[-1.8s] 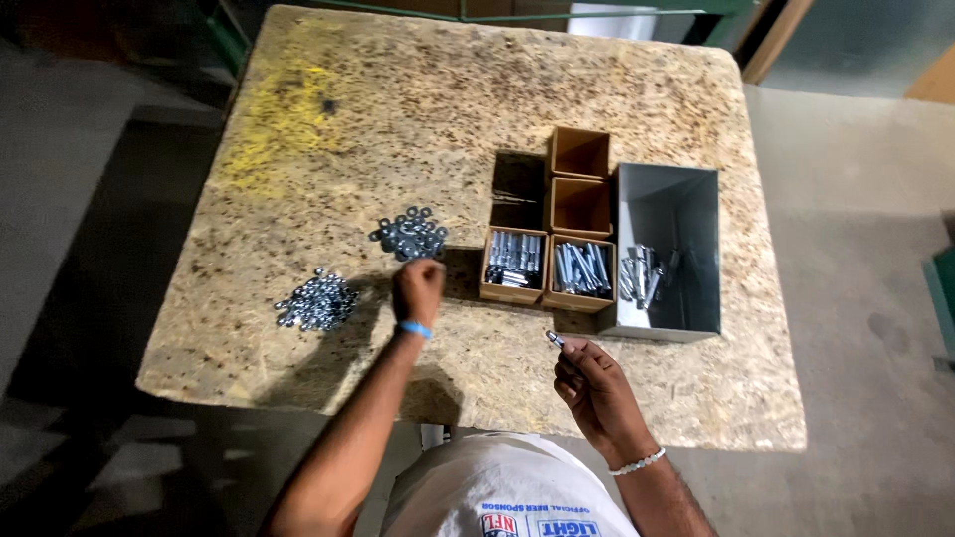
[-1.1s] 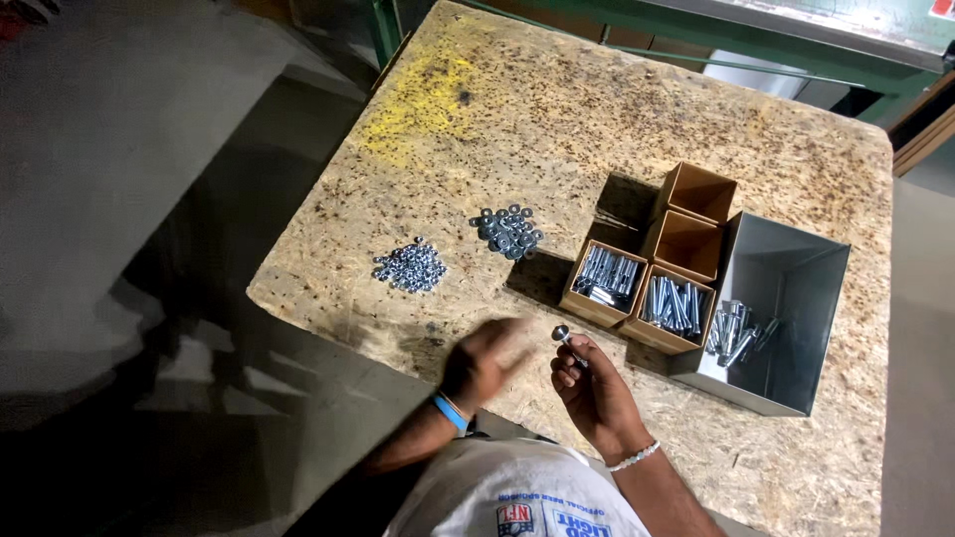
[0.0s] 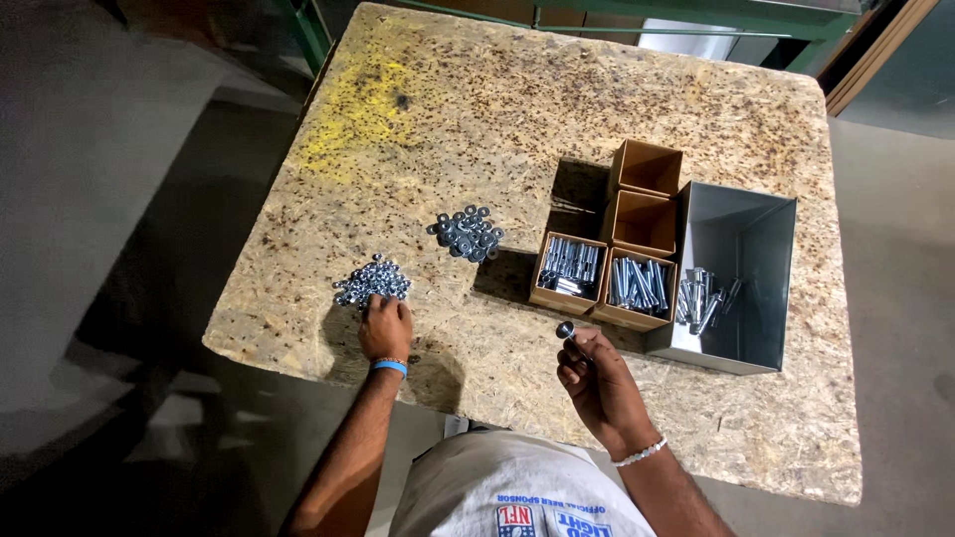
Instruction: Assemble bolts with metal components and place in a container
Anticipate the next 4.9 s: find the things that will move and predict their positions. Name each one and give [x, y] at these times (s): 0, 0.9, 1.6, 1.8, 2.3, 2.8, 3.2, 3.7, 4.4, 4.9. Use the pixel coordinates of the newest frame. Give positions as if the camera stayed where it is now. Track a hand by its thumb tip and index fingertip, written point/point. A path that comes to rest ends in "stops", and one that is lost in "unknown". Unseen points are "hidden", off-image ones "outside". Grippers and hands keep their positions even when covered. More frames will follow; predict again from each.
steel bolt with sleeve: [573, 342] [595, 332] [614, 321] [619, 320] [617, 319] [614, 315] [612, 313] [602, 329] hidden hidden
steel washer: [566, 330] [575, 329] [593, 316] [597, 317] [608, 318] [605, 314] [603, 311] [595, 321] hidden hidden
left hand: [400, 302]/[399, 310] [565, 334]/[572, 319] [591, 322]/[594, 308] [594, 322]/[601, 313] [603, 327]/[615, 317] [594, 319]/[605, 309] [592, 299]/[589, 299] [597, 313]/[580, 325] [547, 298]/[543, 319] [532, 306]/[524, 325]
right hand: [578, 342]/[580, 343] [592, 334]/[586, 333] [605, 326]/[603, 323] [610, 323]/[606, 322] [612, 321]/[623, 337] [614, 317]/[613, 327] [616, 317]/[609, 320] [608, 331]/[596, 350] [708, 299]/[715, 297] [673, 280]/[678, 273]

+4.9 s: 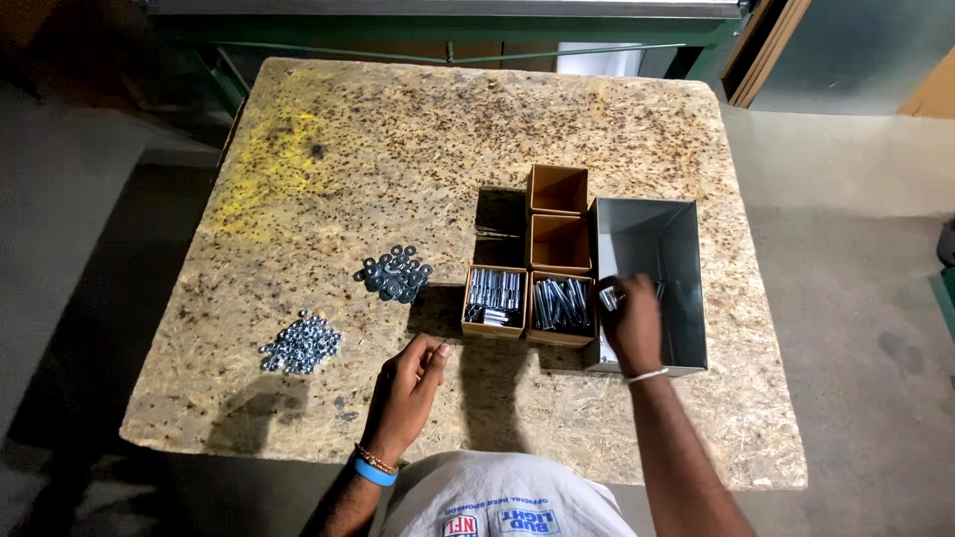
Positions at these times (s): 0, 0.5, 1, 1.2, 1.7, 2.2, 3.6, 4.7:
steel bolt: hidden hidden [628, 309] [620, 340] [594, 322] [545, 329] [538, 364] [467, 367]
steel sleeve: hidden hidden hidden hidden hidden [500, 316] [543, 368] hidden
left hand: [445, 349]/[443, 369] [477, 353]/[473, 368] [493, 326]/[486, 325] [496, 326]/[487, 329] [507, 315]/[498, 310] [482, 308]/[471, 307] [395, 287]/[399, 292] [323, 374]/[318, 380]
right hand: [593, 295]/[597, 288] [562, 292]/[557, 285] [635, 295]/[629, 294] [622, 320]/[620, 318] [602, 323]/[599, 322] [551, 334]/[549, 330] [536, 357]/[537, 358] [465, 357]/[472, 369]

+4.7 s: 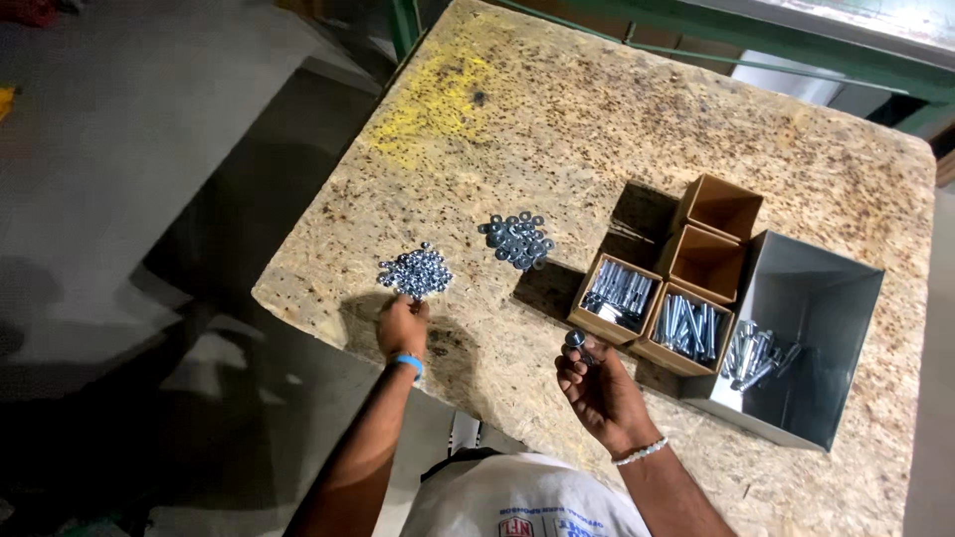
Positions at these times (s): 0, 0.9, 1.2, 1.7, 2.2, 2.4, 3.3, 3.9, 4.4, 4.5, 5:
steel bolt: [580, 351] [614, 368] [638, 377] [657, 374] [662, 373] [657, 375] [632, 373] [654, 369] hidden hidden hidden
steel washer: [575, 340] [605, 362] [628, 372] [634, 363] [639, 362] [635, 366] [623, 369] [649, 358] hidden hidden hidden
left hand: [423, 305]/[417, 308] [599, 365]/[602, 354] [625, 376]/[624, 363] [633, 364]/[634, 362] [623, 375]/[642, 369] [619, 365]/[641, 355] [626, 365]/[605, 372] [642, 343]/[640, 350] [600, 327]/[598, 343] [597, 330]/[594, 344] [596, 341]/[590, 352]
right hand: [582, 341]/[584, 354] [617, 368]/[616, 373] [636, 377]/[633, 381] [639, 375]/[645, 374] [645, 374]/[646, 370] [642, 373]/[641, 370] [636, 377]/[621, 378] [665, 381]/[642, 375] [752, 350]/[752, 348] [752, 349]/[762, 352] [653, 342]/[668, 347]

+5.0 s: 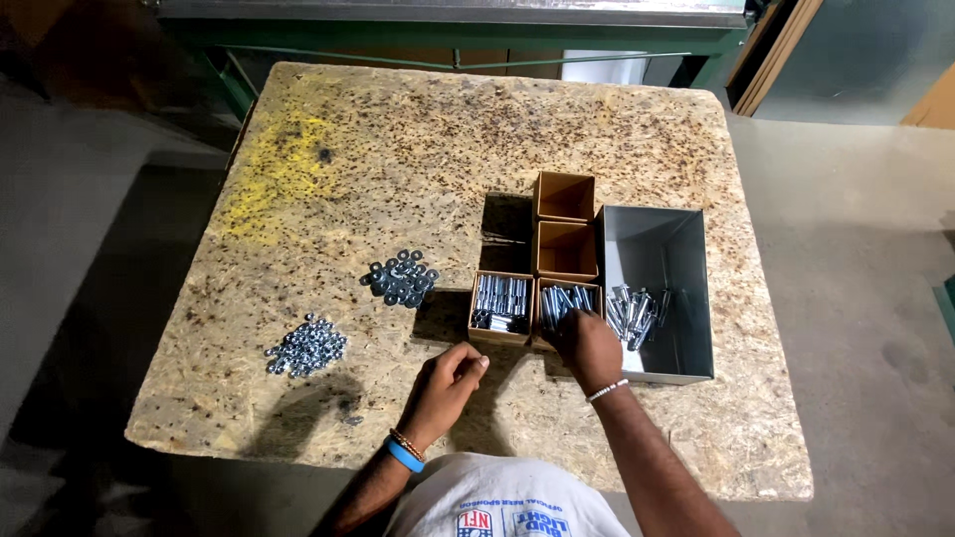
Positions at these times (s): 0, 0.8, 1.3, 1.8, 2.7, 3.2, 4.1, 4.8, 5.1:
steel bolt: hidden [592, 337] [580, 358] [580, 353] [576, 351] [563, 340] [509, 358] [536, 354] [529, 353]
left hand: [486, 361]/[485, 373] [496, 323]/[485, 323] [508, 322]/[494, 334] [508, 325]/[492, 310] [515, 318]/[513, 308] [466, 326]/[464, 310] [470, 334]/[472, 318] [392, 301]/[402, 291] [453, 306]/[457, 298]
right hand: [546, 338]/[562, 337] [610, 358]/[607, 365] [588, 366]/[588, 372] [589, 361]/[578, 364] [586, 353]/[574, 359] [572, 350]/[561, 337] [521, 362]/[514, 370] [544, 360]/[545, 366] [536, 360]/[532, 359]

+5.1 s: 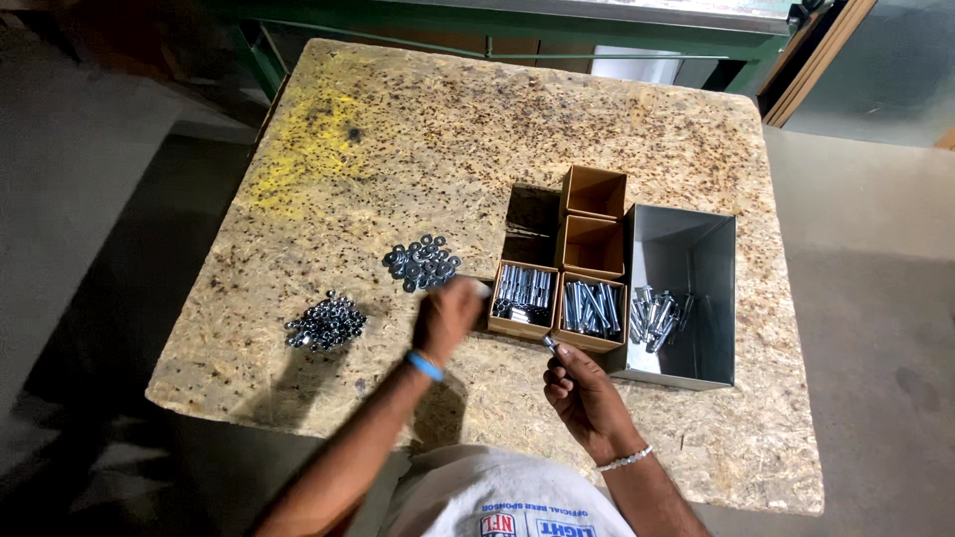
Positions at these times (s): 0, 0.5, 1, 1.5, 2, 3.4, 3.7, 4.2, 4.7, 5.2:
steel bolt: [552, 345] [532, 367] [523, 366] [526, 382] [554, 396] [573, 381] [571, 378] [570, 377] [569, 376] hidden
steel washer: [482, 289] [521, 349] [519, 356] [517, 379] [533, 388] [550, 372] [550, 371] [549, 371] [562, 366] hidden
left hand: [476, 292]/[480, 285] [520, 381]/[524, 354] [338, 345]/[326, 346] [402, 357]/[404, 347] [538, 398]/[531, 381] [527, 381]/[560, 360] [542, 363]/[545, 359] [544, 367]/[527, 384] [541, 368]/[536, 376] [526, 357]/[515, 374]
right hand: [560, 352]/[555, 351] [534, 356]/[528, 353] [530, 368]/[520, 364] [530, 391]/[527, 392] [546, 400]/[540, 395] [563, 385]/[563, 381] [563, 386]/[564, 380] [559, 379]/[559, 379] [578, 376]/[560, 387] [636, 317]/[647, 322]

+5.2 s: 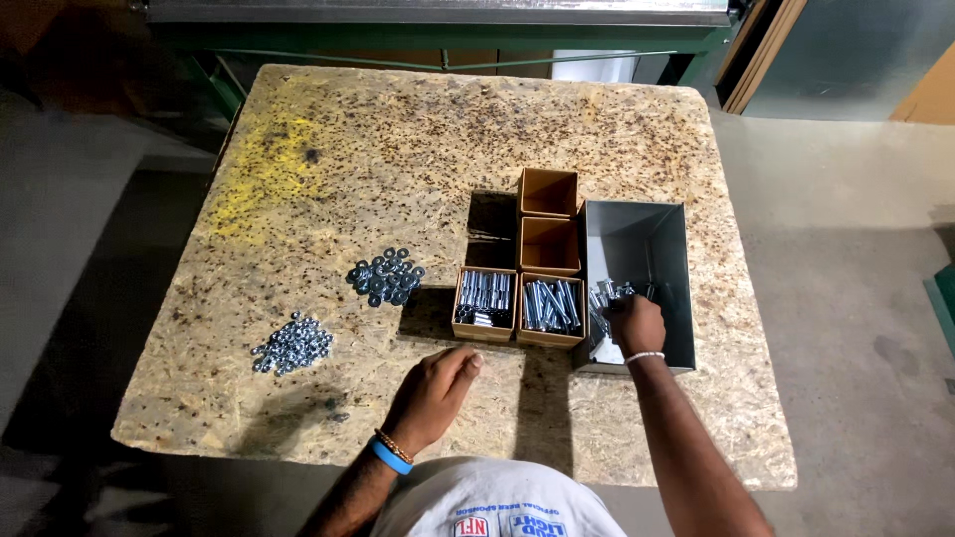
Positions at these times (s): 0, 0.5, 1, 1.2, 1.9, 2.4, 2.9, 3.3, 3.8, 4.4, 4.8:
steel bolt: hidden hidden hidden [574, 293] [554, 326] [497, 348] [491, 366] [475, 385] [488, 377] [490, 370] [480, 370]
steel sleeve: hidden hidden hidden hidden [461, 281] [454, 344] [438, 369] [465, 386] [492, 378] [495, 373] [484, 372]
left hand: [481, 361]/[474, 379] [472, 348]/[471, 374] [479, 316]/[478, 306] [494, 313]/[494, 297] [473, 281]/[475, 274] [452, 349]/[455, 338] [462, 371]/[467, 358] [478, 394]/[482, 374] [384, 308]/[371, 304] [377, 319]/[378, 327] [443, 347]/[444, 352]
right hand: [600, 311]/[612, 315] [534, 317]/[544, 309] [538, 305]/[546, 302] [576, 294]/[571, 293] [559, 342]/[548, 329] [500, 345]/[497, 342] [493, 362]/[496, 368] [491, 373]/[475, 375] [502, 376]/[503, 386] [502, 370]/[506, 381] [490, 370]/[497, 380]

